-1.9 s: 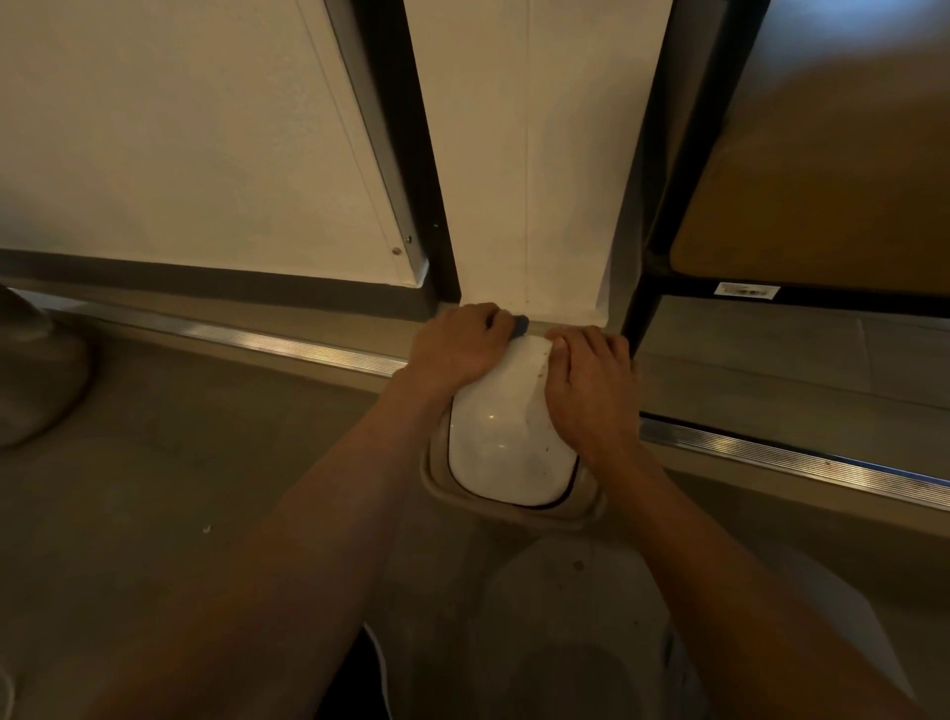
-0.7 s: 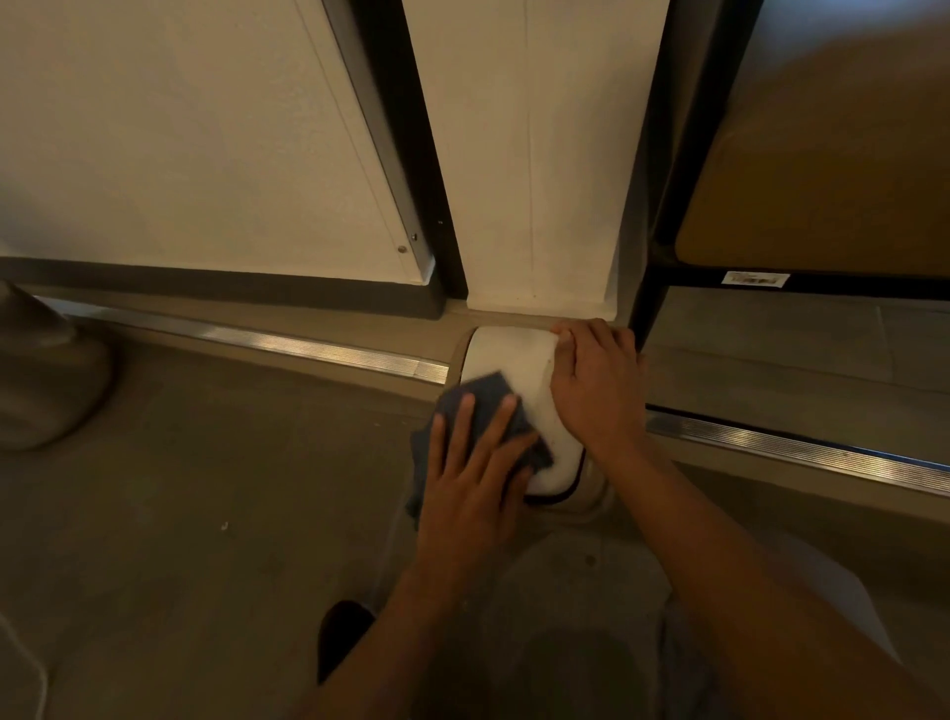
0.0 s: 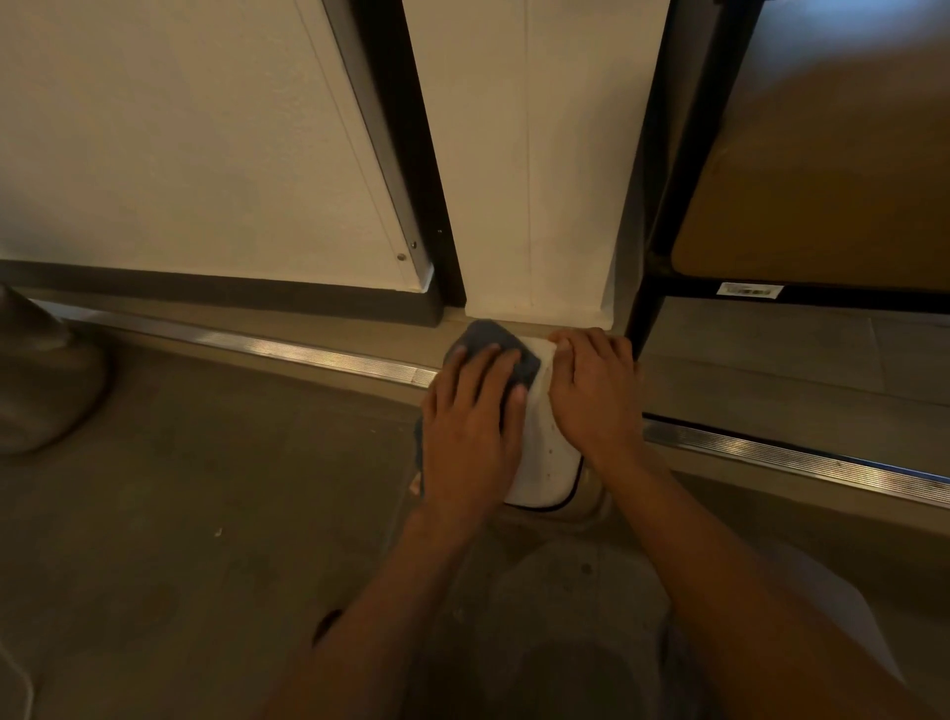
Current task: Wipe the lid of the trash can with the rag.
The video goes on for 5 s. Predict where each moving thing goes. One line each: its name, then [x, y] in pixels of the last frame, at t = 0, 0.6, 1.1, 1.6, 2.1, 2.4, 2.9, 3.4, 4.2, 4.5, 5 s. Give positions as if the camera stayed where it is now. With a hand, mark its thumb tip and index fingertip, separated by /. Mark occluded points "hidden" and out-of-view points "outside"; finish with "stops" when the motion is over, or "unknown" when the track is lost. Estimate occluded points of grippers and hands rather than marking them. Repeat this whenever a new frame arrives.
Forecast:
blue rag: [478, 379] [485, 359] [494, 408] [484, 408] [473, 431] [478, 405] [488, 397] [475, 462] [480, 419] [497, 416] [494, 415]
left hand: [518, 392]/[507, 359] [515, 350]/[517, 336] [525, 328]/[522, 321] [524, 380]/[520, 354] [498, 429]/[489, 382] [466, 323]/[471, 332] [510, 314]/[501, 342] [468, 446]/[438, 400] [489, 359]/[491, 340] [529, 347]/[524, 346] [494, 342]/[495, 333]

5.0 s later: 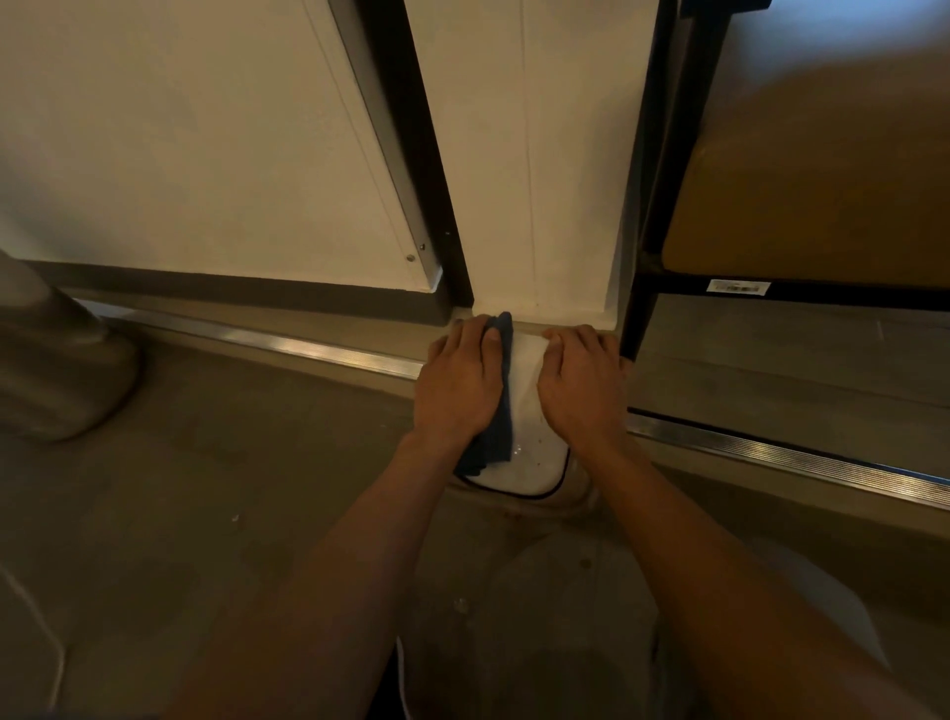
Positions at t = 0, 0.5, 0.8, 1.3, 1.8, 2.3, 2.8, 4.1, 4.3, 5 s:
blue rag: [490, 404] [486, 412] [483, 420] [480, 419] [483, 420] [474, 422] [463, 414] [565, 403] [565, 404] [540, 375]
left hand: [490, 334]/[493, 327] [486, 337]/[488, 335] [483, 360]/[477, 332] [480, 356]/[474, 331] [477, 360]/[474, 331] [479, 351]/[479, 323] [461, 345]/[473, 326] [505, 332]/[516, 326] [496, 337]/[510, 334] [494, 337]/[508, 331]
right hand: [559, 341]/[549, 341] [557, 344]/[550, 343] [558, 341]/[545, 344] [559, 341]/[546, 339] [577, 341]/[567, 331] [599, 335]/[589, 324] [514, 332]/[520, 306] [571, 354]/[564, 346] [570, 352]/[566, 337] [549, 352]/[560, 337]

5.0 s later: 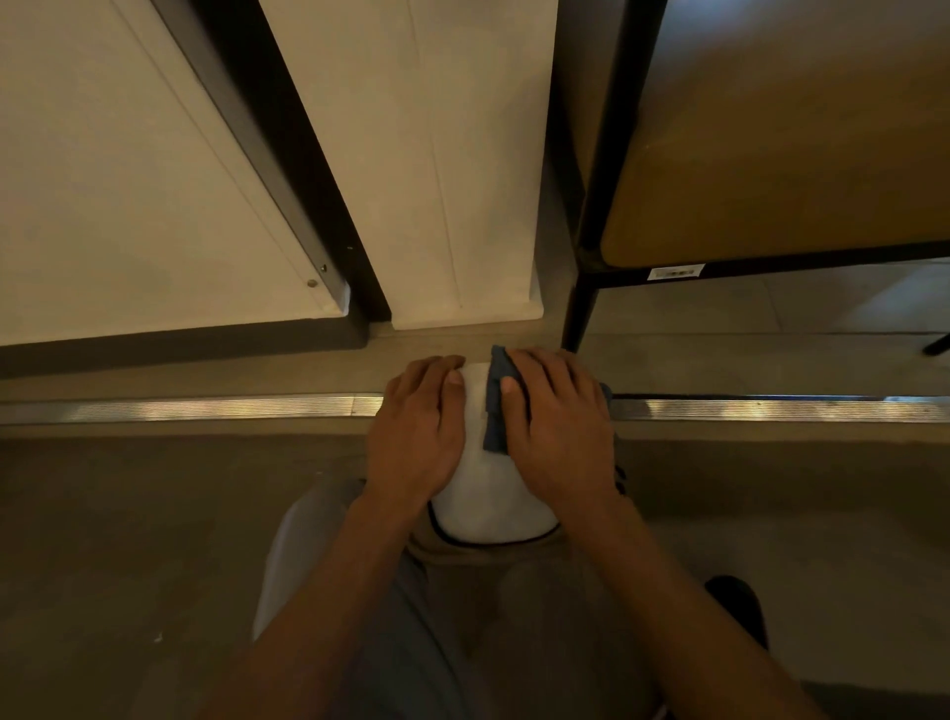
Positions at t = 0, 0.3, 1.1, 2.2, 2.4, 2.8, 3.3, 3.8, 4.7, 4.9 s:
blue rag: [508, 404] [496, 376] [491, 373] [507, 372] [503, 374] [515, 382] [527, 388] [569, 400] [505, 381] [507, 379]
right hand: [515, 379]/[517, 356] [509, 347]/[510, 372] [497, 349]/[507, 377] [520, 348]/[516, 374] [523, 354]/[514, 374] [533, 360]/[526, 373] [515, 358]/[513, 376] [496, 377]/[506, 384] [520, 349]/[523, 368] [523, 350]/[527, 375]

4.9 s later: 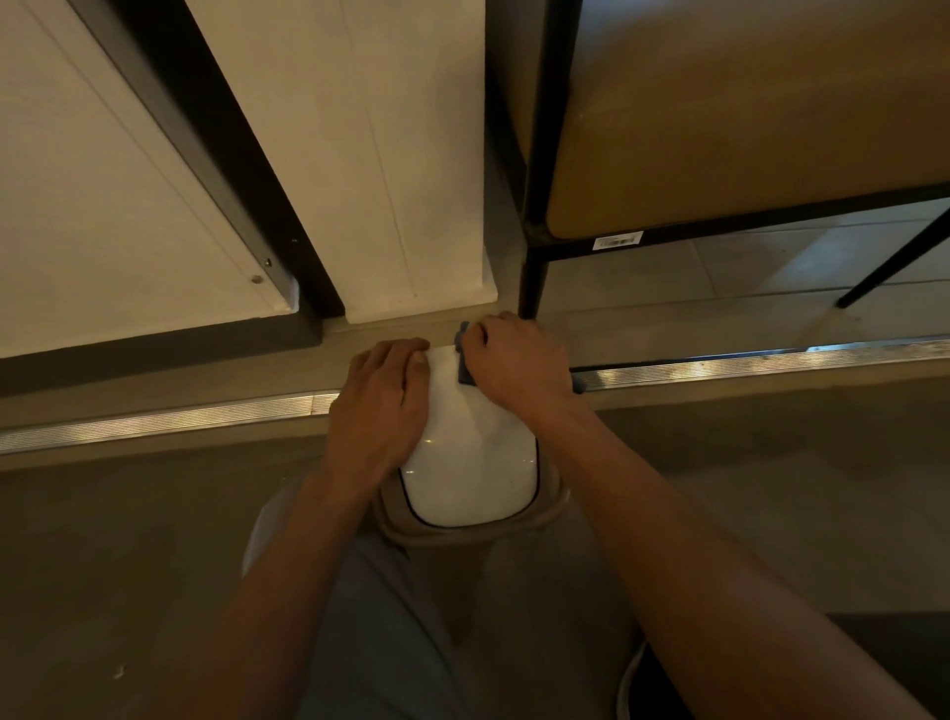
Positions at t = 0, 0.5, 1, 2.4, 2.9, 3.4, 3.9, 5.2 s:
blue rag: [468, 356] [512, 389] [485, 366] [475, 355] [489, 363] [524, 417] [485, 374] [491, 333]
right hand: [480, 325]/[487, 351] [513, 390]/[518, 354] [490, 338]/[489, 332] [482, 329]/[484, 342] [495, 348]/[496, 335] [509, 431]/[533, 379] [492, 367]/[481, 342] [489, 339]/[496, 328]

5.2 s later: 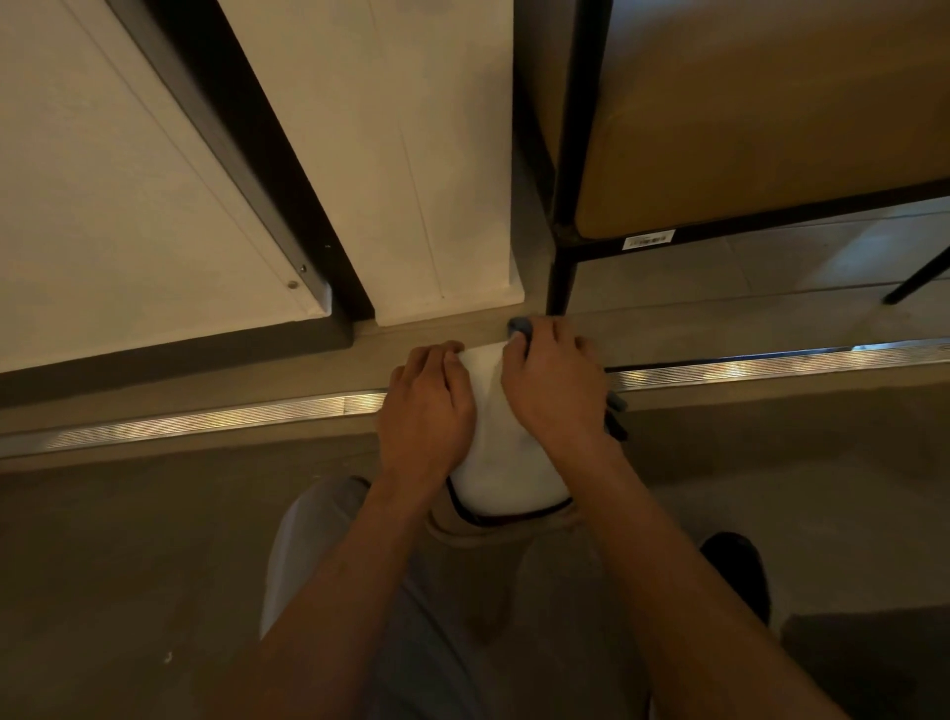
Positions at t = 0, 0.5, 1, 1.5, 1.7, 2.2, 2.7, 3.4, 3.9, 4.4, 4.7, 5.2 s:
blue rag: [522, 333] [542, 366] [552, 374] [547, 351] [515, 345] [550, 393] [559, 393] [563, 391] [588, 415] [593, 435] [587, 423] [597, 466]
right hand: [521, 339]/[527, 327] [540, 367]/[551, 326] [531, 398]/[527, 355] [545, 349]/[541, 319] [515, 347]/[506, 333] [547, 403]/[562, 351] [559, 403]/[571, 353] [558, 397]/[573, 348] [600, 392]/[592, 364] [601, 426]/[606, 390] [598, 403]/[599, 369] [586, 472]/[624, 421]

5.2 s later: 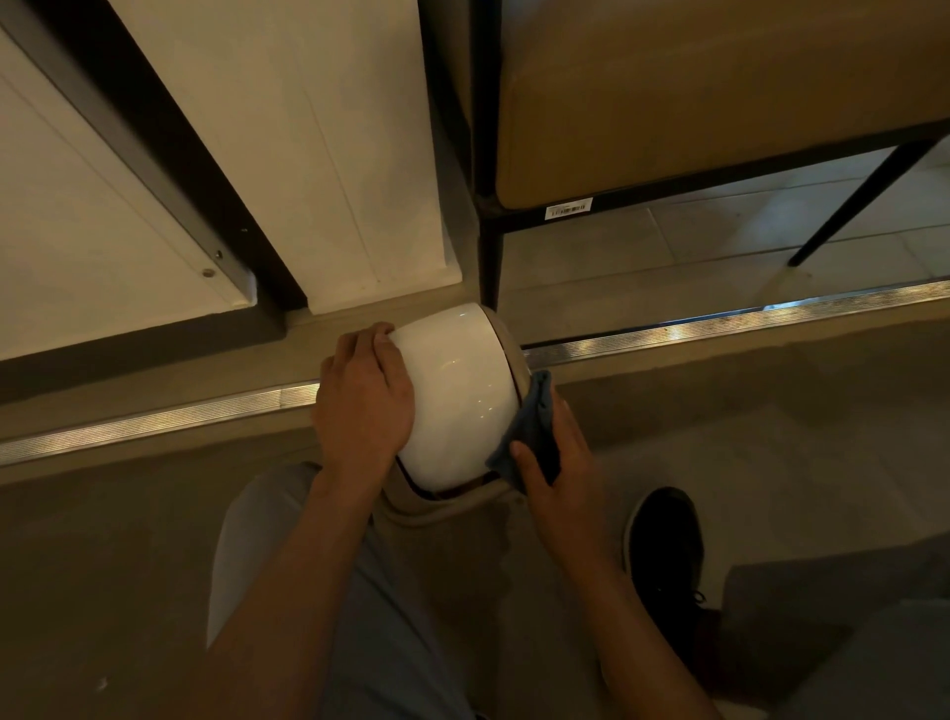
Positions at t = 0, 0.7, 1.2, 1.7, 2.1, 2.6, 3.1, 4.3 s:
blue rag: [530, 432] [527, 418] [469, 344] [461, 348] [495, 314] [508, 287] [396, 303] [404, 355]
small trash can with white lid: [451, 408] [451, 404] [455, 408] [451, 407] [460, 404] [469, 399] [469, 399] [456, 416]
left hand: [378, 343]/[388, 330] [381, 345]/[385, 331] [379, 342]/[385, 331] [372, 340]/[383, 328] [380, 337]/[387, 321] [455, 251]/[454, 212] [340, 221]/[339, 188] [411, 371]/[403, 349]
right hand: [519, 439]/[553, 386] [512, 409]/[542, 363] [451, 322]/[453, 295] [445, 352]/[438, 308] [490, 285]/[474, 268] [515, 217]/[483, 200] [476, 186]/[424, 174] [435, 312]/[424, 313]

